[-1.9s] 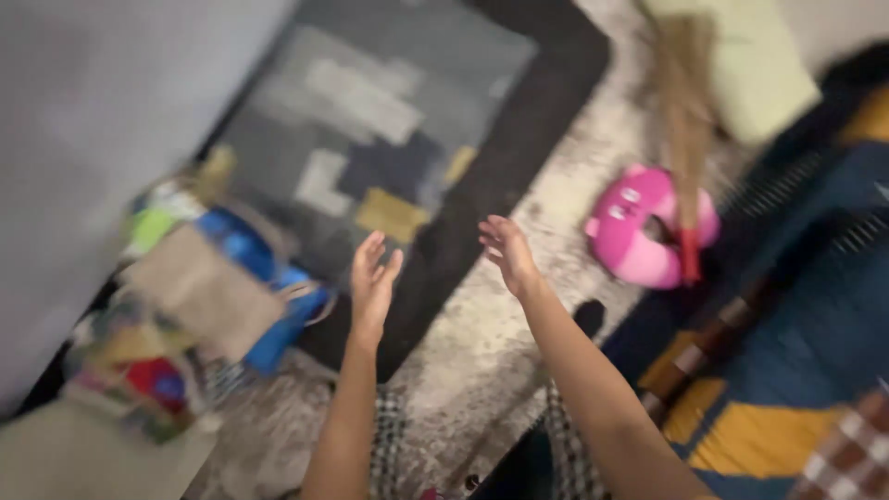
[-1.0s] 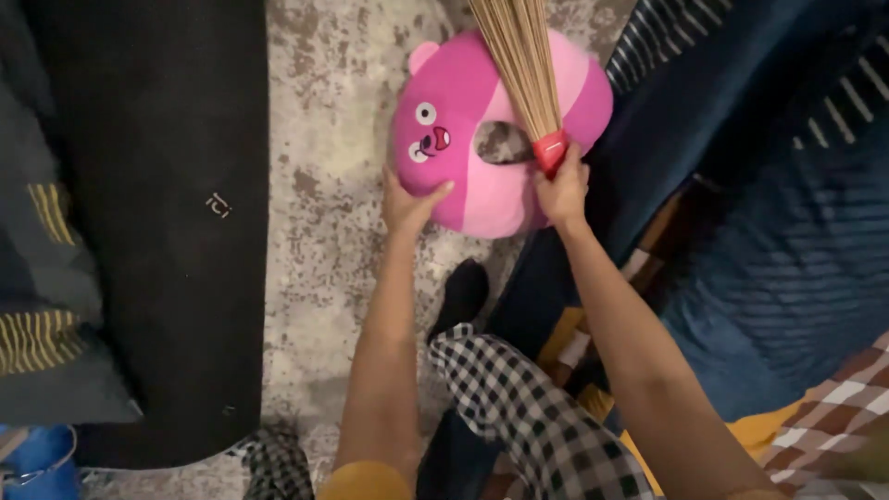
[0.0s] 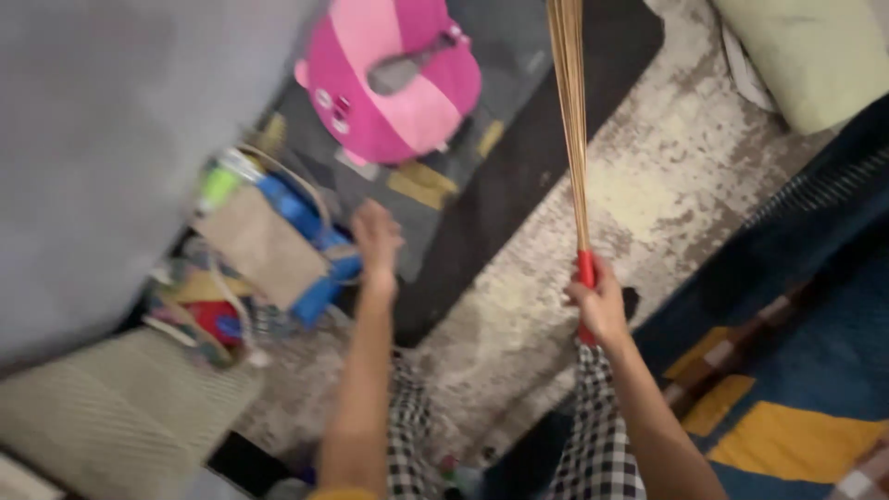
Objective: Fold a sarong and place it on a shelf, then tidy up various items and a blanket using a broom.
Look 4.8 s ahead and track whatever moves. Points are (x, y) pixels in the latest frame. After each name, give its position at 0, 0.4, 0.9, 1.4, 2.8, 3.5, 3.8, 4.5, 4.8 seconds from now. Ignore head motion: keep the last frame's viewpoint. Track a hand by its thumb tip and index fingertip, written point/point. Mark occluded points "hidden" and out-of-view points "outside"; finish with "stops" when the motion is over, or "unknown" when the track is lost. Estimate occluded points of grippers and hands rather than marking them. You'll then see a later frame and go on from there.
pink neck pillow: (389, 76) (419, 79) stops
stick broom with red handle: (576, 160) (620, 179) (799, 297) (572, 392) (646, 247) (682, 222) (606, 324) (754, 195) (861, 105)
left hand: (376, 208)/(383, 208) (453, 222)/(472, 220) (723, 236)/(712, 249) (735, 302)/(702, 309) (782, 272)/(741, 275) (828, 228)/(783, 229) (837, 199)/(790, 206) outside outside
right hand: (571, 285)/(578, 259) (553, 359)/(566, 332) (637, 355)/(653, 337) (478, 375)/(470, 374) (617, 214)/(610, 226) (644, 174)/(638, 196) (570, 254)/(563, 272) (691, 113)/(686, 138) (785, 58)/(773, 73)

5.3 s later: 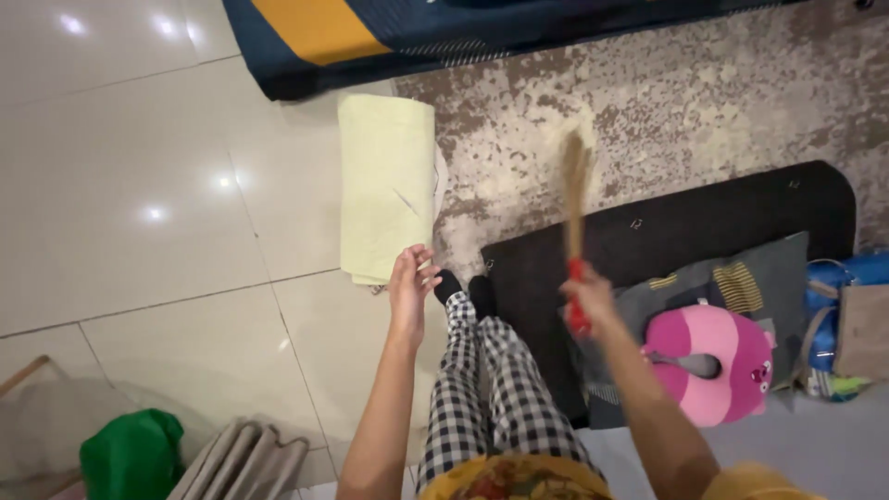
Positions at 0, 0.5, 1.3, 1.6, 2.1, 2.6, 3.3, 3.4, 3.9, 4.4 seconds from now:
stick broom with red handle: (575, 229) (540, 208) (479, 189) (521, 198) (712, 227) (693, 226) (460, 259) (436, 281) (426, 478) (389, 453)
folded pale yellow blanket: (388, 187) (388, 187) (384, 180) (414, 190) (608, 159) (614, 106) stops
left hand: (405, 254)/(422, 248) (422, 228)/(434, 226) (382, 219)/(347, 202) (404, 217)/(388, 198) (586, 161)/(590, 120) (595, 174)/(605, 148) (431, 261)/(446, 242) (426, 280)/(443, 261) (395, 381)/(412, 365) (374, 419)/(391, 403)
right hand: (560, 289)/(564, 264) (491, 314)/(500, 299) (424, 227)/(434, 225) (445, 243)/(456, 241) (590, 225)/(607, 228) (617, 245)/(643, 249) (391, 316)/(428, 301) (388, 332)/(421, 313) outside (334, 499)/(363, 481)

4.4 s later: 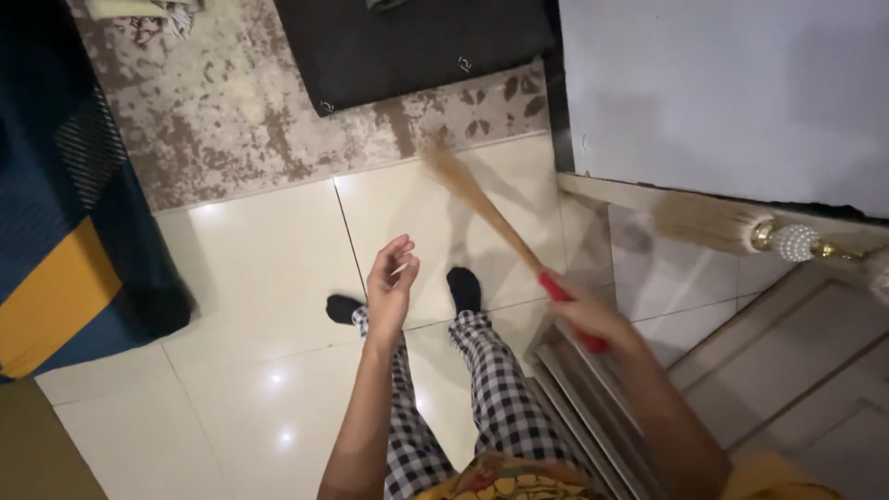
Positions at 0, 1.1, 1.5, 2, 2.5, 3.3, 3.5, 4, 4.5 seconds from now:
stick broom with red handle: (511, 239) (264, 245) (119, 312) outside outside outside outside outside outside
left hand: (416, 261)/(407, 240) (173, 413)/(169, 394) outside outside outside outside outside outside outside
right hand: (545, 306)/(542, 270) (255, 320)/(250, 282) outside/(116, 453) outside outside outside outside outside outside

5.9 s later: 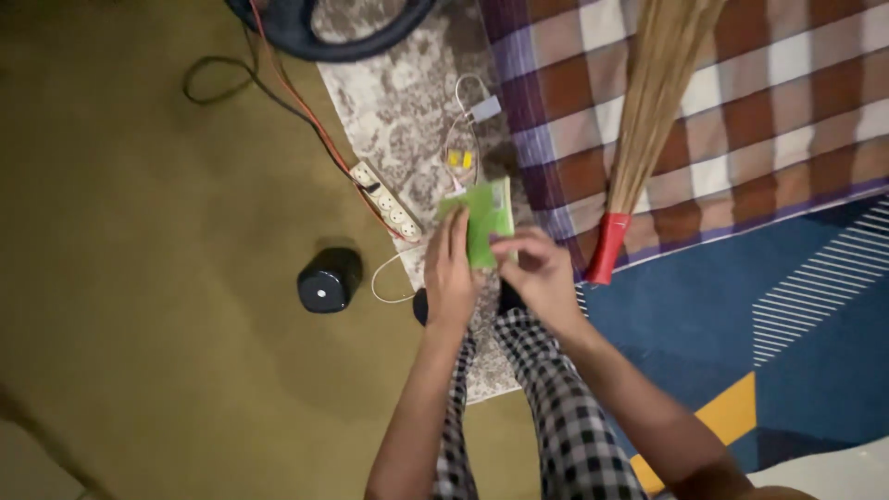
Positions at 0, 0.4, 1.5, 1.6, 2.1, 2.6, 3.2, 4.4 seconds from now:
small green book: (479, 221) (493, 202) outside outside outside outside outside hidden
small yellow jar: (460, 160) (460, 160) (460, 160) (460, 160) (460, 160) (455, 164) (543, 23) hidden
left hand: (477, 250)/(461, 209) (471, 213)/(470, 196) outside outside (451, 74)/(444, 60) (422, 183)/(417, 170) (487, 101)/(483, 83) (459, 244)/(449, 224)
right hand: (502, 254)/(498, 240) (552, 235)/(554, 199) (614, 38)/(613, 20) (612, 63)/(607, 49) (548, 96)/(545, 81) (454, 172)/(454, 149) (531, 38)/(551, 9) (536, 227)/(543, 203)

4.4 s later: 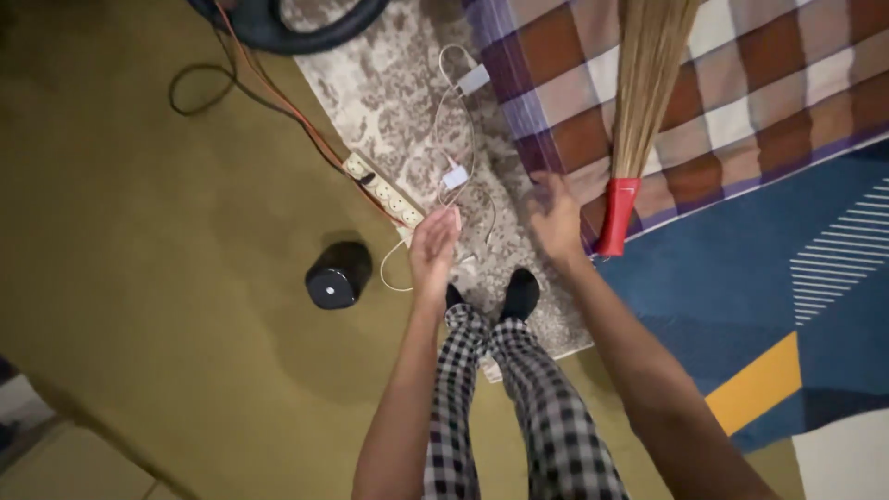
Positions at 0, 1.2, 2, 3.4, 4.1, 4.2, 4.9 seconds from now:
white charger with pink cable: (454, 178) (464, 225) (568, 471) (783, 430) (714, 462) (746, 438) outside
left hand: (456, 226)/(444, 207) (471, 223)/(467, 211) (538, 487)/(547, 451) outside/(648, 493) (615, 431)/(616, 420) (641, 430)/(648, 402) (778, 449)/(732, 428)
right hand: (536, 199)/(541, 172) (593, 151)/(643, 122) outside/(588, 464) outside/(802, 420) outside/(717, 440) (835, 487)/(753, 441) outside/(797, 447)

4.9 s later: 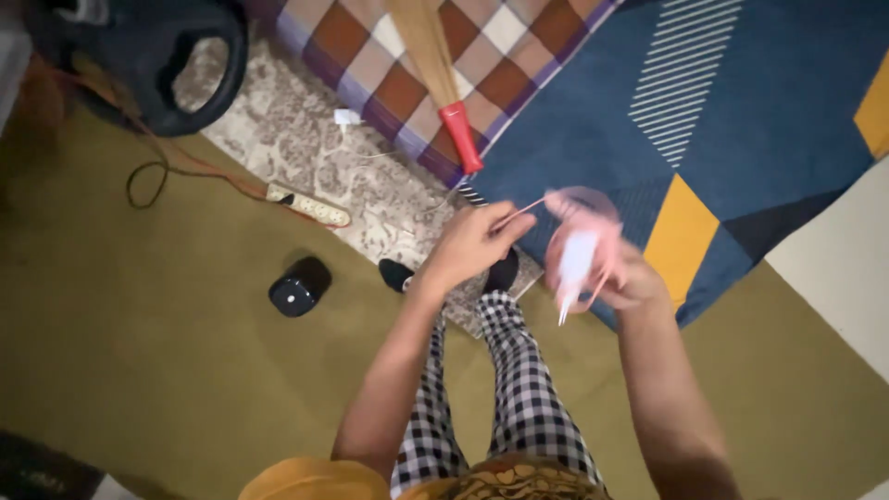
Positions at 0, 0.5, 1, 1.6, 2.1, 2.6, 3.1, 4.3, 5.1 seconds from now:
stick broom with red handle: (432, 58) (432, 58) (432, 58) (432, 58) (432, 58) (432, 58) (432, 58) (432, 58) (333, 138)
white charger with pink cable: (578, 258) (581, 199) (541, 160) (546, 168) stops
white charger with white cable: (346, 118) (346, 118) (346, 118) (346, 118) (346, 118) (371, 214) (512, 229) (612, 161) (564, 172)
left hand: (528, 222)/(512, 229) (550, 175)/(552, 173) (522, 155)/(514, 132) (411, 203)/(402, 188) (366, 222)/(362, 215) (400, 234)/(371, 207) (510, 226)/(515, 224) (523, 171)/(513, 161) (376, 243)/(373, 234)
right hand: (584, 250)/(539, 215) (589, 194)/(582, 180) (555, 169)/(553, 159) (440, 218)/(437, 205) (405, 189)/(405, 162) (398, 209)/(393, 211) (651, 230)/(644, 216) (582, 192)/(578, 182) (428, 201)/(418, 155)

